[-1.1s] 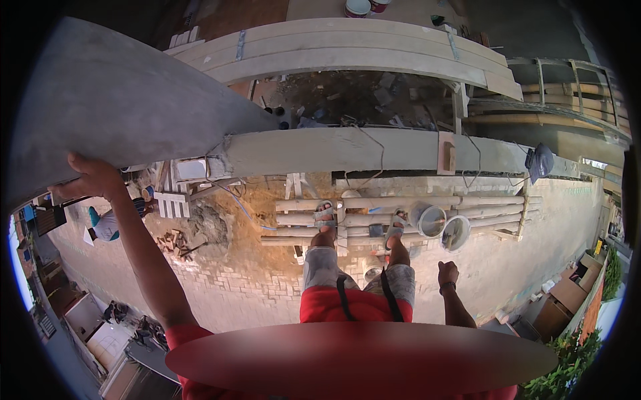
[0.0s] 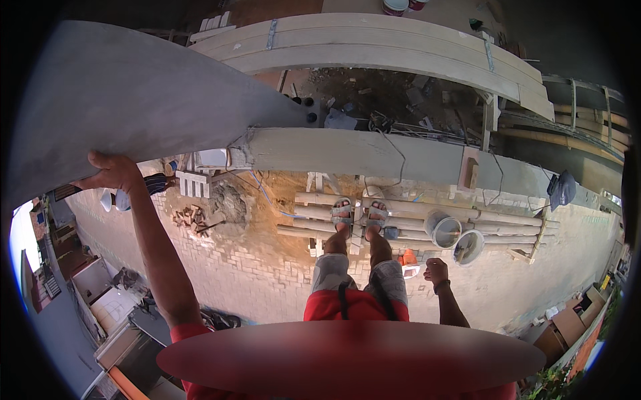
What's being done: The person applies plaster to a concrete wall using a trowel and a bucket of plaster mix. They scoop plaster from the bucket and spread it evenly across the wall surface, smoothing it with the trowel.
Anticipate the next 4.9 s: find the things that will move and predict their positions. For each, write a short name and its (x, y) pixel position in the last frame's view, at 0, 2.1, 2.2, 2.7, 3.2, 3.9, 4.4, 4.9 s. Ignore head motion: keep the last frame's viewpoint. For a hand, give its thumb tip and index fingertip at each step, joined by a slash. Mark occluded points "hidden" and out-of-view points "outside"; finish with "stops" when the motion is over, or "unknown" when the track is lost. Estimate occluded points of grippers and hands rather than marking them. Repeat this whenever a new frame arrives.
white plaster bucket: (468, 247) (468, 247) (468, 247) (468, 247) (468, 247) (468, 273) (432, 234) (407, 213)
wooden-handled trowel: (464, 251) (464, 251) (464, 251) (464, 251) (464, 251) (463, 284) (437, 244) (407, 214)
left hand: (91, 144)/(71, 177) (203, 191)/(185, 185) (246, 204)/(234, 193) (343, 225)/(353, 218) (356, 219)/(362, 217) (361, 212)/(364, 209) (394, 209)/(393, 208) (396, 189)/(393, 188)
right hand: (427, 262)/(427, 262) (405, 273)/(404, 273) (413, 271)/(412, 272) (450, 263)/(445, 263) (457, 256)/(456, 254) (457, 299)/(458, 298) (433, 265)/(441, 259) (408, 232)/(410, 227)

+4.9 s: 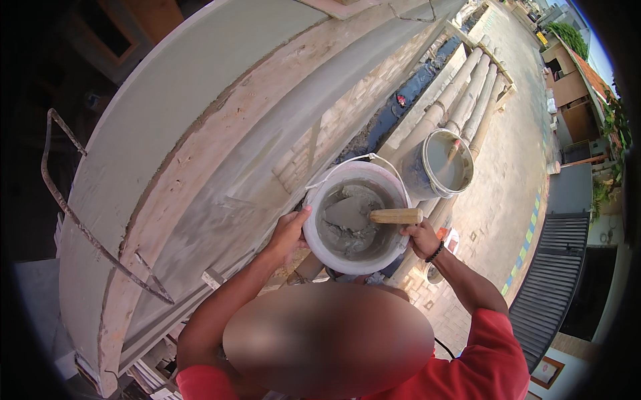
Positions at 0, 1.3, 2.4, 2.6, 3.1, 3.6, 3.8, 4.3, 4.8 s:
white plaster bucket: (357, 217) (367, 212) (238, 322) (227, 317) (223, 328) (224, 331) (220, 330) stops
wooden-handled trowel: (373, 215) (373, 214) (282, 267) (275, 249) (298, 270) (293, 270) (285, 262) (279, 268) (282, 281)
small dark sponge block: hidden (416, 236) hidden hidden (371, 272) stops
left hand: (310, 207)/(312, 213) (320, 223)/(324, 214) (248, 306)/(248, 295) (244, 317)/(245, 310) (242, 325)/(238, 311) stops
right hand: (404, 231)/(400, 222) (408, 254)/(413, 232) (292, 252)/(284, 247) (289, 248)/(277, 239) (298, 260)/(292, 246) (286, 261)/(289, 247) (281, 254)/(284, 241) (272, 263)/(278, 253) (279, 276)/(285, 267)

